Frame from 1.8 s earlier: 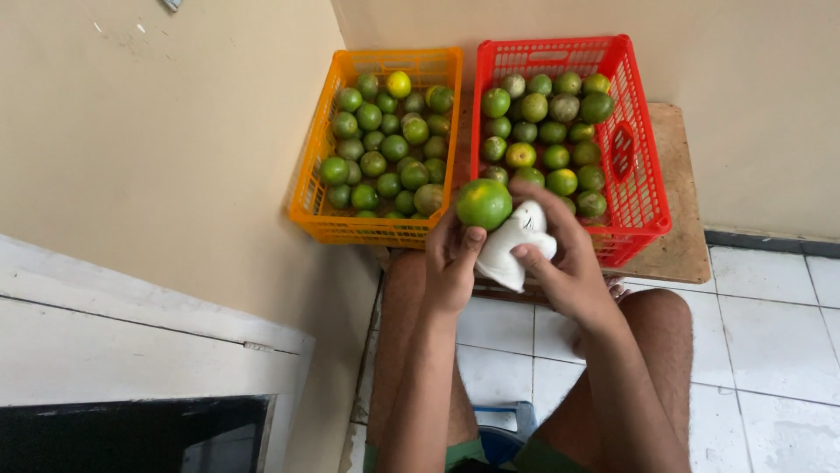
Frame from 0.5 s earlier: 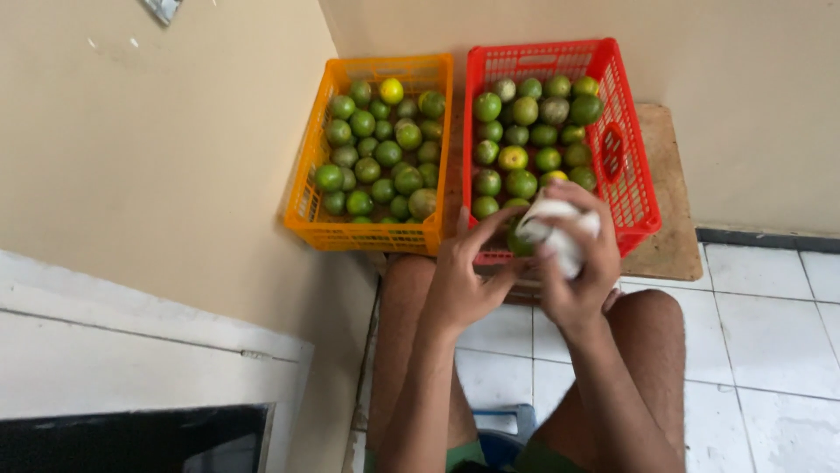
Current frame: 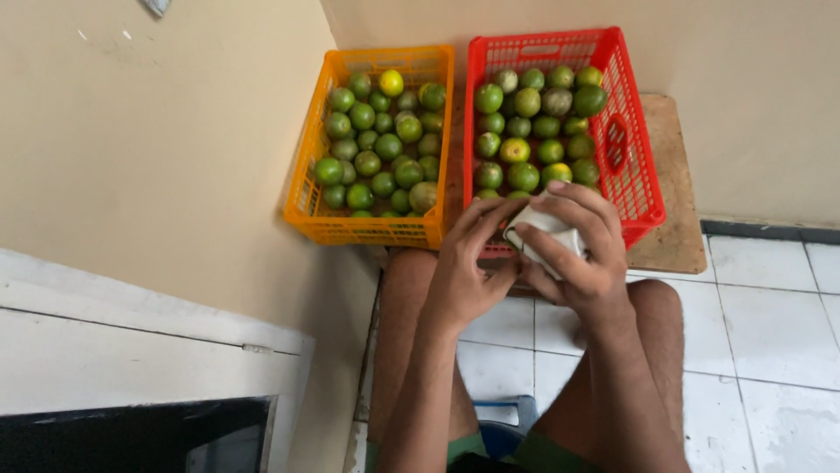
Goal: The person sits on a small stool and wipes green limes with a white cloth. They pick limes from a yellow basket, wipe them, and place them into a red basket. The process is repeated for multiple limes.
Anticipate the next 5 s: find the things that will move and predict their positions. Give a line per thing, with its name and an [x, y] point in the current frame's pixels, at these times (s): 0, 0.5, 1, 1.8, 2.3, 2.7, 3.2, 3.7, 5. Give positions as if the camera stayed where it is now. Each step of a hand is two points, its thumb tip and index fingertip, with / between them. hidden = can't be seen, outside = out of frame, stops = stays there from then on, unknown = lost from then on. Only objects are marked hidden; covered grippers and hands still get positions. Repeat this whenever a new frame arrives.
white cloth with black print: [546, 234] [604, 248] [569, 238] [575, 214] [568, 216] [574, 205] [566, 204] [562, 213] [562, 205]
green lime with yellow patch: [517, 229] [518, 222] [520, 223] [525, 222] [526, 219] [531, 223] [535, 231] [521, 221] [527, 223]
left hand: [524, 252]/[525, 203] [524, 248]/[506, 200] [524, 246]/[513, 192] [528, 248]/[509, 192] [544, 247]/[512, 179] [546, 256]/[521, 196] [543, 257]/[522, 197] [538, 246]/[510, 196] [534, 245]/[522, 193]
right hand: [514, 250]/[518, 230] [572, 250]/[593, 248] [523, 268]/[542, 256] [560, 214]/[570, 185] [545, 239]/[553, 207] [570, 210]/[569, 182] [573, 208]/[560, 183] [557, 241]/[551, 200] [572, 212]/[563, 184]

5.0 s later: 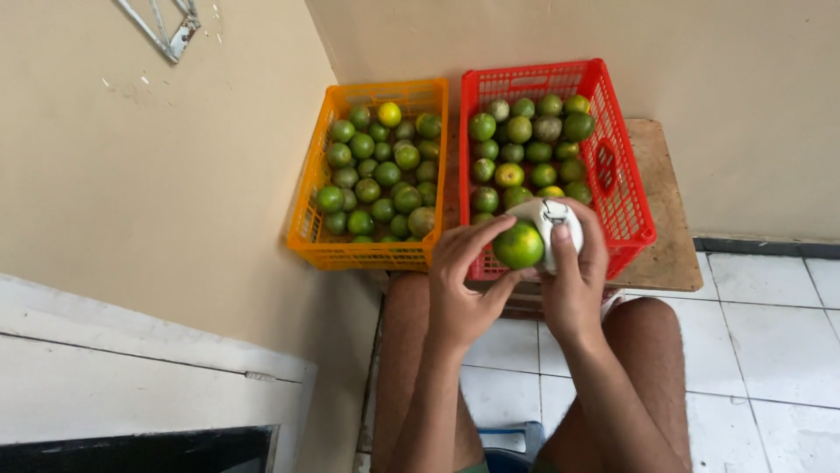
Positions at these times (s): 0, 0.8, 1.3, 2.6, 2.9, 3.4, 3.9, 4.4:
left hand: [527, 265]/[512, 216] [530, 257]/[495, 213] [530, 259]/[516, 212] [522, 259]/[497, 215] [527, 266]/[510, 218] [526, 257]/[505, 221] [521, 262]/[501, 229] [528, 258]/[504, 211]
right hand: [562, 232]/[553, 206] [543, 231]/[555, 203] [541, 231]/[547, 203] [545, 231]/[551, 197] [538, 234]/[558, 200] [553, 230]/[555, 193] [520, 258]/[526, 228] [519, 245]/[556, 193]

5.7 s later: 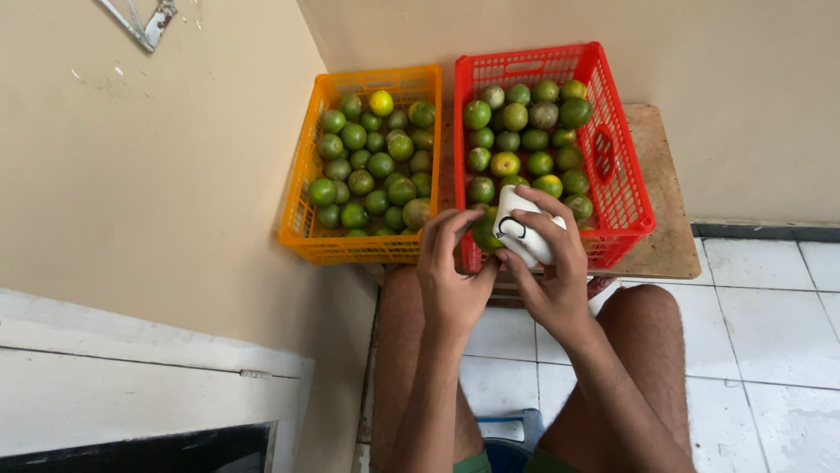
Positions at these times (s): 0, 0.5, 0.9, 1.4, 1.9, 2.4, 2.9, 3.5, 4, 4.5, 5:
white cloth with black print: [525, 226] [532, 226] [547, 221] [533, 230] [559, 219] [539, 231] [550, 236] [554, 220] [540, 234] [542, 236] [546, 238]
green lime with yellow patch: [491, 230] [496, 229] [505, 225] [504, 231] [524, 238] [512, 241] [515, 246] [513, 236] [512, 245] [509, 242] [515, 246]
left hand: [498, 246]/[479, 211] [507, 243]/[483, 208] [514, 245]/[492, 203] [509, 255]/[496, 211] [528, 261]/[506, 210] [516, 259]/[508, 215] [522, 262]/[509, 216] [524, 258]/[509, 208] [520, 268]/[508, 215] [514, 258]/[504, 210] [520, 264]/[515, 216]
right hand: [502, 244]/[515, 208] [506, 244]/[527, 208] [523, 240]/[558, 200] [503, 265]/[516, 232] [547, 253]/[581, 194] [516, 262]/[531, 210] [540, 251]/[546, 214] [545, 236]/[559, 196] [523, 255]/[534, 218] [527, 247]/[539, 207] [524, 259]/[533, 222]

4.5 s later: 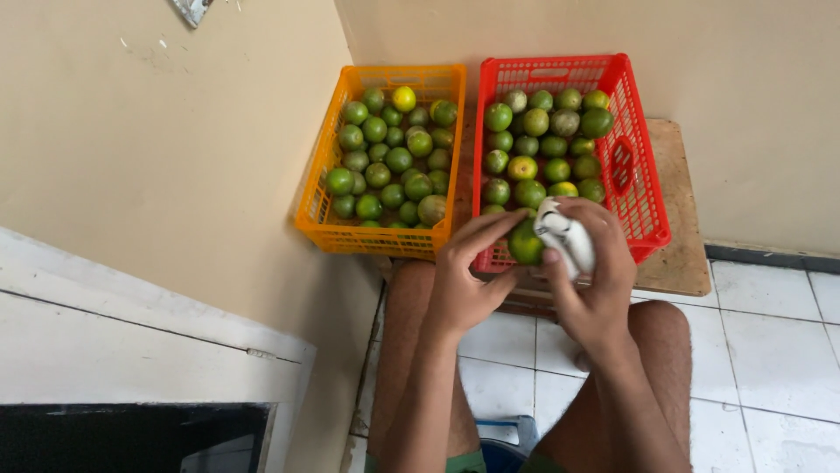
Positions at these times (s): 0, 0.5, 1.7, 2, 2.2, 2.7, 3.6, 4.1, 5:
white cloth with black print: [563, 238] [567, 241] [575, 240] [569, 230] [562, 235] [585, 229] [565, 228] [569, 235] [523, 296]
green lime with yellow patch: [529, 242] [535, 246] [540, 246] [533, 234] [532, 237] [547, 245] [531, 236] [538, 238] [629, 133]
left hand: [532, 258]/[527, 209] [537, 265]/[537, 216] [543, 266]/[544, 220] [534, 258]/[528, 214] [535, 258]/[534, 214] [550, 268]/[546, 217] [522, 254]/[536, 211] [540, 263]/[529, 220] [617, 162]/[619, 117]
right hand: [547, 247]/[562, 209] [543, 259]/[555, 223] [560, 255]/[570, 211] [548, 236]/[565, 198] [538, 243]/[558, 205] [573, 238]/[580, 195] [553, 238]/[564, 199] [552, 240]/[574, 206] [517, 304]/[505, 289]

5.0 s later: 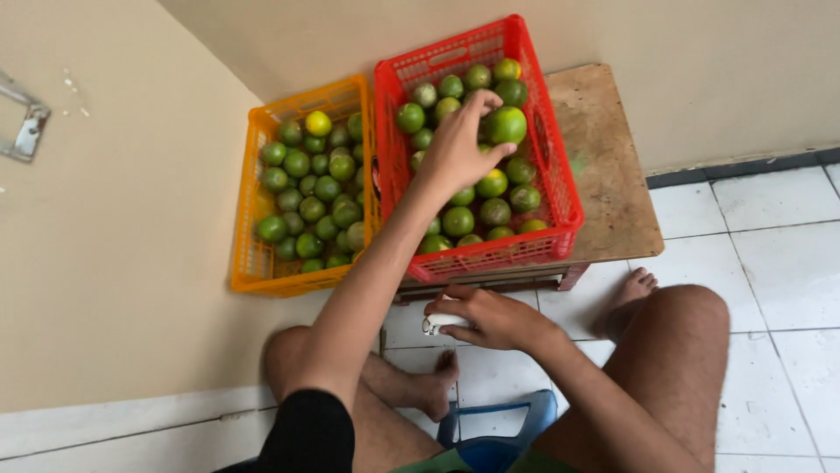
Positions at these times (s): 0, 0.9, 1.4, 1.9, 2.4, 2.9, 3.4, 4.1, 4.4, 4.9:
white cloth with black print: [445, 319] [542, 252] [540, 249] [521, 250] [508, 260] [506, 264] stops
left hand: [511, 154]/[498, 107] [507, 139]/[502, 105] [390, 141]/[376, 110] [343, 209]/[321, 181] [344, 213]/[334, 199] [351, 221]/[336, 202] [351, 222]/[334, 219] [349, 221]/[335, 219] [348, 219]/[331, 222] [318, 216]/[319, 223]
right hand: [439, 330]/[427, 316] [564, 256]/[542, 220] [549, 262]/[553, 228] [526, 263]/[542, 226] [509, 274]/[526, 241] [506, 280]/[523, 245] stops

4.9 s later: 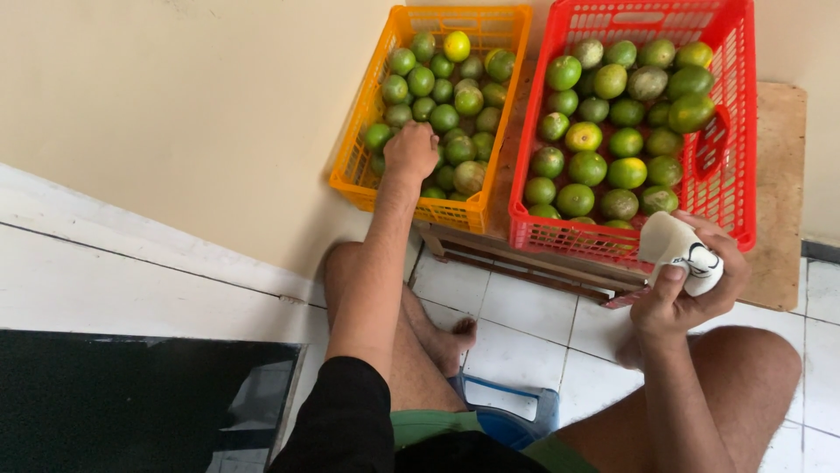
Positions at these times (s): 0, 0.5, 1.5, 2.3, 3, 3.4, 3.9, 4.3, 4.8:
white cloth with black print: [680, 254] [679, 254] [681, 256] [675, 247] [645, 224] [646, 245] [620, 232] [603, 239] [599, 265]
dull olive-green lime: [420, 131] [422, 133] [436, 123] [506, 164] [590, 214] [599, 250] [577, 238] [557, 243] [559, 261]
left hand: [435, 138]/[431, 145] [424, 151]/[418, 116] [452, 134]/[435, 103] [515, 180]/[518, 148] [599, 247]/[586, 166] [602, 274]/[607, 218] [569, 265]/[569, 201] [553, 271]/[548, 204] [561, 284]/[552, 236]
right hand: [675, 268]/[707, 243] [676, 270]/[705, 241] [677, 271]/[703, 243] [667, 261]/[697, 233] [650, 234]/[679, 187] [626, 253]/[660, 212] [597, 237]/[632, 193] [573, 243]/[612, 205] [587, 286]/[593, 257]

